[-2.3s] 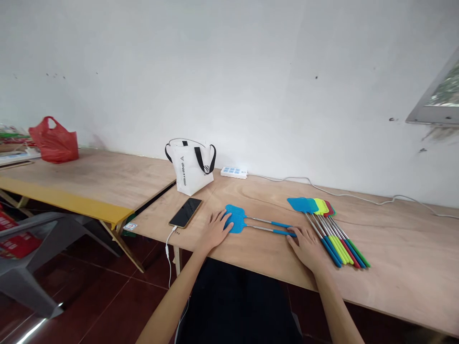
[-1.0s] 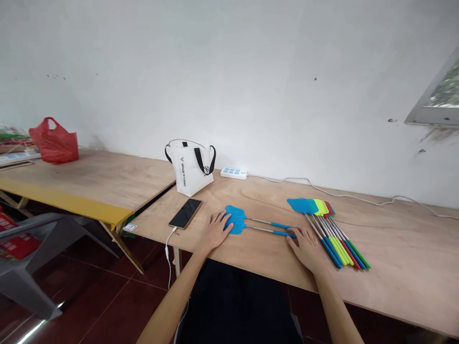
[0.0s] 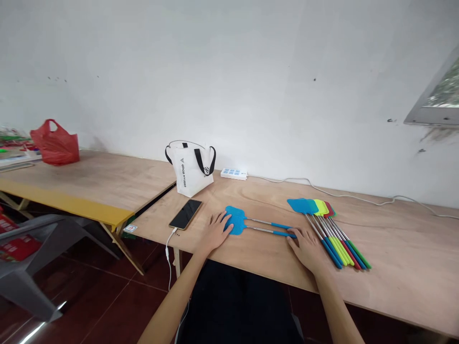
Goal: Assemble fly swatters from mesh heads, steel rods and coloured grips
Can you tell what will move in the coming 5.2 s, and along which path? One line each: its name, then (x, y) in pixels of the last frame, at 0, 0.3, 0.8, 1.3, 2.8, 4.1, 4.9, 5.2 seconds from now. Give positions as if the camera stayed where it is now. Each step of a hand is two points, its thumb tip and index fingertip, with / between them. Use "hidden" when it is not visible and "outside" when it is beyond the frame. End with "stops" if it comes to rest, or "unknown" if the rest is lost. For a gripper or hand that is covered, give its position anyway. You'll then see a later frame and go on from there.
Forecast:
blue telescopic fly swatter: (260, 230) (260, 230) (260, 230) (260, 230) (261, 230) (248, 224) (211, 227) (231, 228)
left hand: (232, 224)/(232, 216) (233, 224)/(231, 216) (232, 225)/(232, 216) (233, 224)/(231, 216) (232, 225)/(232, 215) (245, 214)/(250, 218) (197, 194)/(199, 201) (230, 210)/(232, 222)
right hand: (290, 237)/(288, 232) (290, 237)/(288, 232) (290, 237)/(288, 232) (290, 237)/(288, 232) (290, 235)/(287, 234) (257, 242)/(253, 242) (230, 262)/(236, 282) (241, 246)/(244, 263)

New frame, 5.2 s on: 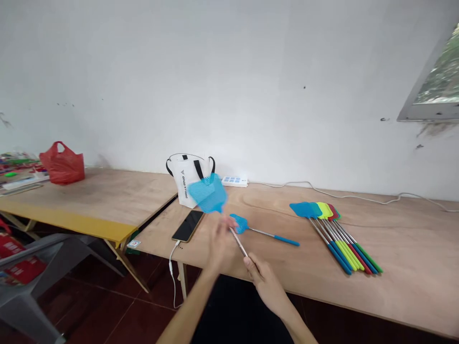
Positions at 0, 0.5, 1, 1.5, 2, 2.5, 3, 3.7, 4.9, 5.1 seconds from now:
blue telescopic fly swatter: (235, 236) (254, 236) (232, 221) (228, 229) (234, 239) (243, 249) (245, 249) (236, 232) (246, 255) (246, 253)
left hand: (231, 218)/(234, 230) (253, 230)/(262, 240) (199, 207)/(207, 212) (190, 206)/(201, 218) (201, 216)/(210, 239) (233, 226)/(236, 248) (234, 226)/(235, 246) (204, 208)/(206, 229) (234, 232)/(239, 255) (236, 232)/(239, 254)
right hand: (245, 255)/(249, 272) (261, 249)/(255, 246) (290, 241)/(286, 242) (284, 243)/(285, 248) (278, 247)/(276, 251) (254, 256)/(258, 263) (253, 256)/(259, 260) (297, 246)/(296, 250) (262, 261)/(265, 263) (259, 258)/(265, 262)

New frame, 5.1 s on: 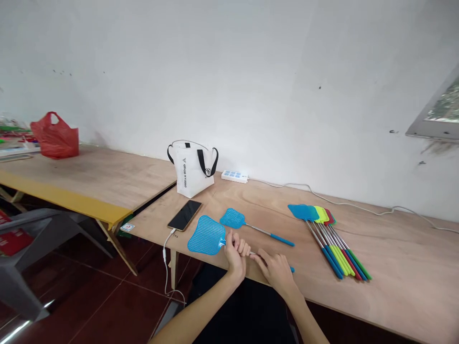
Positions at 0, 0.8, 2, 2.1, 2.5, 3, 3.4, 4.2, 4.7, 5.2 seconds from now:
blue telescopic fly swatter: (240, 249) (248, 236) (251, 237) (251, 237) (252, 238) (250, 241) (255, 244) stops
blue telescopic fly swatter: (257, 228) (257, 228) (257, 228) (257, 228) (257, 228) (258, 231) (266, 221) (249, 234) (239, 218) (235, 219)
left hand: (233, 228)/(233, 249) (249, 230)/(263, 238) (248, 228)/(258, 233) (250, 229)/(259, 237) (254, 230)/(260, 245) (255, 242)/(247, 256) (254, 244)/(252, 243) (254, 229)/(260, 242) (206, 199)/(211, 210) (197, 198)/(206, 208)
right hand: (253, 255)/(258, 260) (261, 247)/(260, 243) (261, 247)/(261, 247) (262, 247)/(259, 245) (262, 246)/(260, 244) (283, 243)/(280, 239) (291, 237)/(288, 236) (261, 247)/(258, 248) (294, 241)/(291, 242) (293, 242)/(291, 244)

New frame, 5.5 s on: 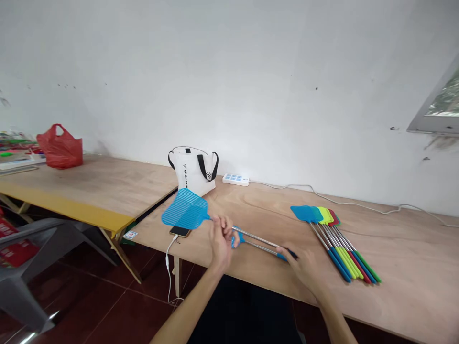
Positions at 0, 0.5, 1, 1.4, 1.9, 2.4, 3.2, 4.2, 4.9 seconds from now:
blue telescopic fly swatter: (238, 230) (244, 239) (246, 242) (246, 241) (246, 242) (247, 241) (246, 239) (242, 225) (244, 243)
left hand: (219, 217)/(225, 230) (242, 228)/(246, 240) (245, 230)/(245, 239) (245, 230)/(246, 238) (245, 229)/(246, 238) (242, 229)/(247, 234) (241, 228)/(247, 239) (200, 202)/(210, 209) (233, 223)/(235, 240)
right hand: (278, 249)/(276, 253) (259, 253)/(258, 262) (259, 253)/(261, 258) (259, 253)/(261, 258) (259, 253)/(261, 258) (260, 253)/(259, 255) (261, 253)/(260, 256) (310, 245)/(312, 248) (283, 253)/(282, 257)

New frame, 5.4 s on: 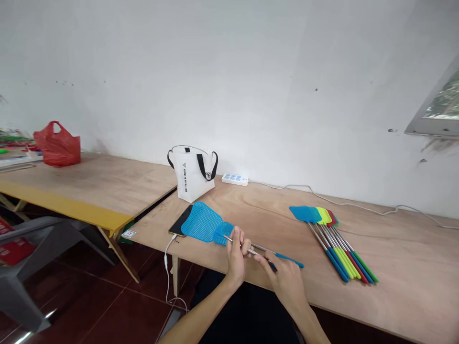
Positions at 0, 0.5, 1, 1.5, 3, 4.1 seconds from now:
blue telescopic fly swatter: (258, 247) (258, 247) (258, 247) (258, 247) (258, 247) (256, 237)
blue telescopic fly swatter: (239, 244) (240, 242) (244, 242) (247, 242) (247, 245) (256, 235)
left hand: (237, 227)/(240, 243) (239, 228)/(242, 242) (250, 232)/(257, 241) (260, 238)/(262, 248) (276, 260)/(272, 275) (262, 249)/(257, 259)
right hand: (259, 257)/(262, 264) (254, 258)/(257, 263) (261, 252)/(262, 257) (261, 251)/(259, 254) (275, 255)/(265, 252) (285, 255)/(264, 237)

